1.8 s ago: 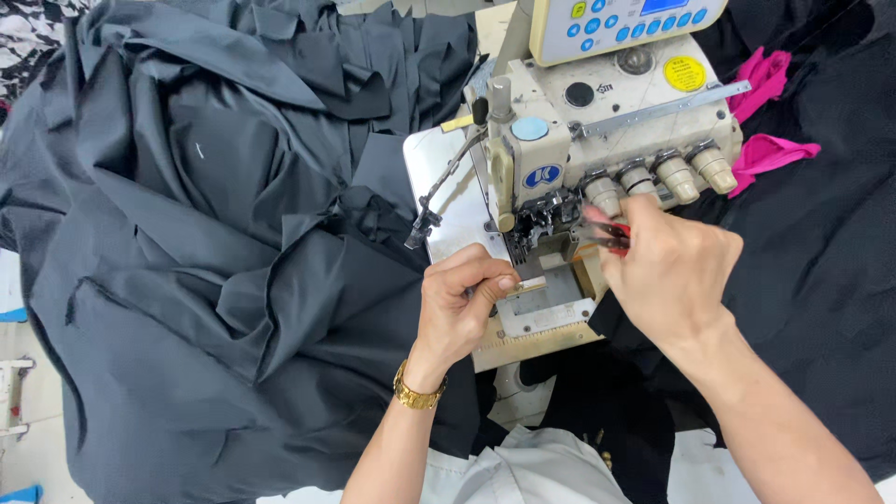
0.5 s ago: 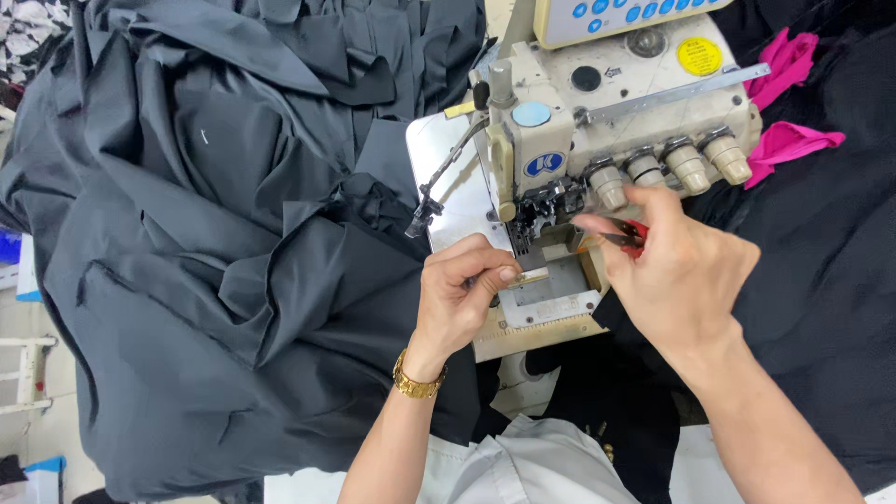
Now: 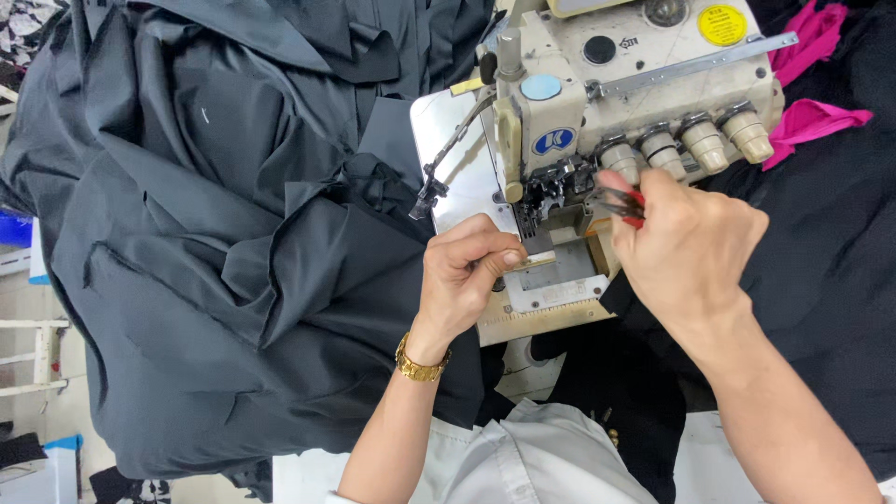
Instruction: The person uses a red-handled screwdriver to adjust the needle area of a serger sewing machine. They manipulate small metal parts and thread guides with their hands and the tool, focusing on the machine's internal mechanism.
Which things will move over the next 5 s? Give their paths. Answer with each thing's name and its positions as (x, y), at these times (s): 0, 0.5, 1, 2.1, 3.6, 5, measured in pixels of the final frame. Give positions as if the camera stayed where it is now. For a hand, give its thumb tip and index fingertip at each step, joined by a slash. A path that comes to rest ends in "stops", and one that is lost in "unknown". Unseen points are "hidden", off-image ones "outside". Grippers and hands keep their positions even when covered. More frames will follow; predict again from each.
red-handled thread snips: (626, 204) (640, 214) (624, 206) (635, 189) (647, 188) (632, 272)
left hand: (518, 246)/(526, 256) (519, 248)/(527, 257) (522, 246)/(530, 255) (520, 256)/(530, 265) (526, 231)/(534, 240) (488, 219)/(500, 227)
right hand: (618, 184)/(651, 213) (597, 189)/(648, 192) (629, 188)/(657, 213) (606, 174)/(639, 143) (617, 178)/(641, 147) (612, 225)/(605, 192)

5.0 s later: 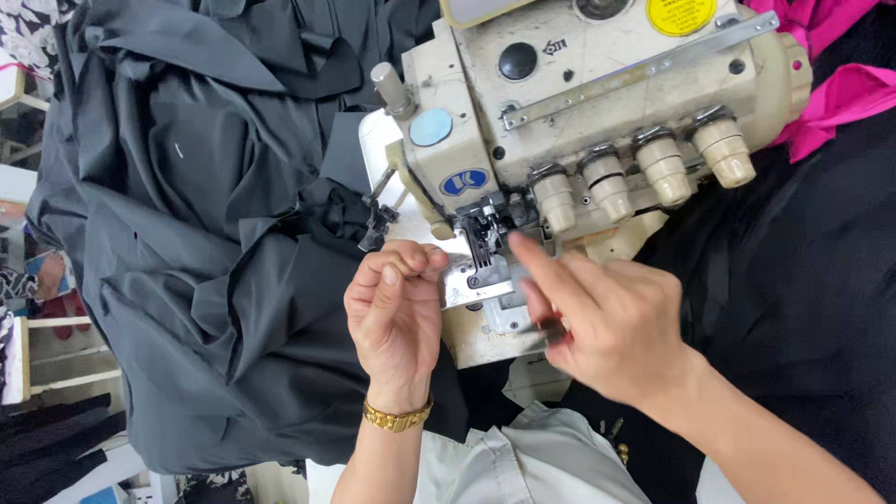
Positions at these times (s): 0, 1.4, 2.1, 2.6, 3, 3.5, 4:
red-handled thread snips: (549, 332) (508, 285) (544, 323) (589, 335) (579, 262) (582, 263) (555, 337)
left hand: (392, 271)/(410, 277) (389, 279)/(407, 285) (349, 314)/(368, 323) (338, 312)/(355, 315) (334, 313)/(354, 315) (333, 300)/(349, 301) (331, 303)/(347, 306)
right hand: (532, 271)/(516, 238) (522, 275)/(512, 258) (517, 280)/(519, 279) (544, 282)/(587, 232) (548, 202)/(553, 175) (537, 214)/(556, 179) (520, 285)/(537, 260)

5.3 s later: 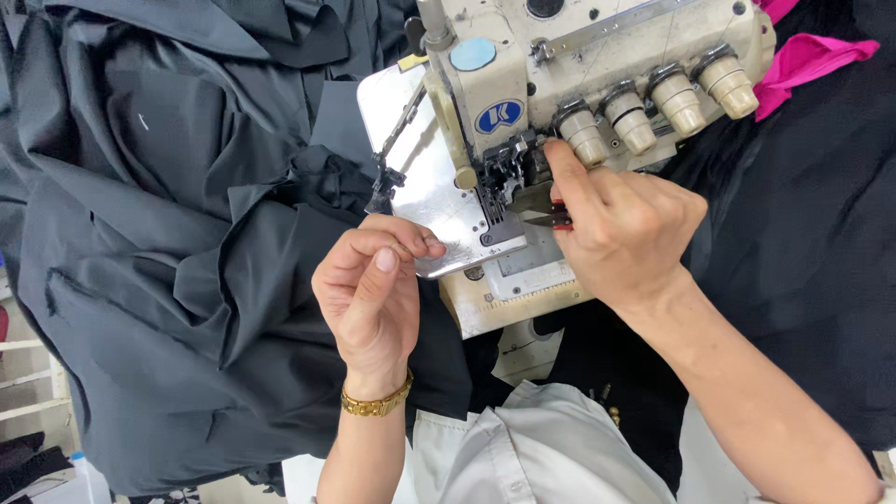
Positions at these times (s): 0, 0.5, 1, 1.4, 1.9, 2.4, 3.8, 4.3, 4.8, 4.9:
red-handled thread snips: (554, 217) (559, 230) (565, 244) (553, 216) (558, 226) (575, 237) (593, 225) (587, 219) (597, 218) (592, 242)
left hand: (389, 254)/(404, 257) (396, 229)/(408, 234) (409, 222)/(422, 230) (426, 229)/(436, 237) (437, 208)/(450, 218) (442, 196)/(455, 214) (487, 206)/(486, 231) (485, 217)/(489, 233) (490, 218)/(492, 237) (483, 215)/(490, 231)
right hand: (595, 169)/(554, 146) (593, 177)/(560, 179) (583, 193)/(539, 164) (581, 165)/(539, 162) (577, 176)/(552, 179) (578, 205)/(559, 194) (560, 186)/(572, 197) (552, 180)/(584, 208) (557, 181)/(558, 198) (550, 206)/(550, 195)

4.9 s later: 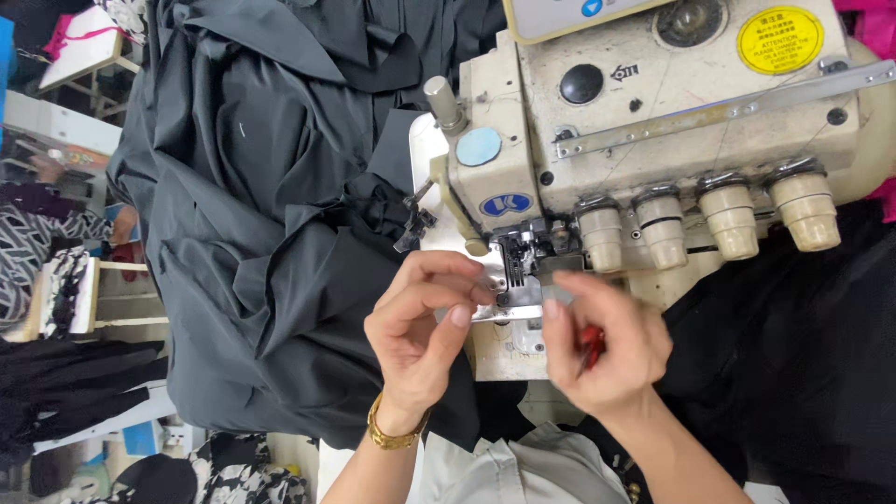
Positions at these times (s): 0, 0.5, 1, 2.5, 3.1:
red-handled thread snips: (591, 346) (546, 331) (577, 332) (529, 378) (470, 458)
left hand: (464, 304)/(474, 317) (458, 318)/(466, 330) (434, 322)/(441, 340) (344, 394)/(351, 409) (463, 348)/(481, 340)
right hand: (554, 297)/(558, 283) (522, 280)/(522, 247) (535, 274)/(541, 278) (492, 334)/(484, 308) (465, 429)/(428, 428)

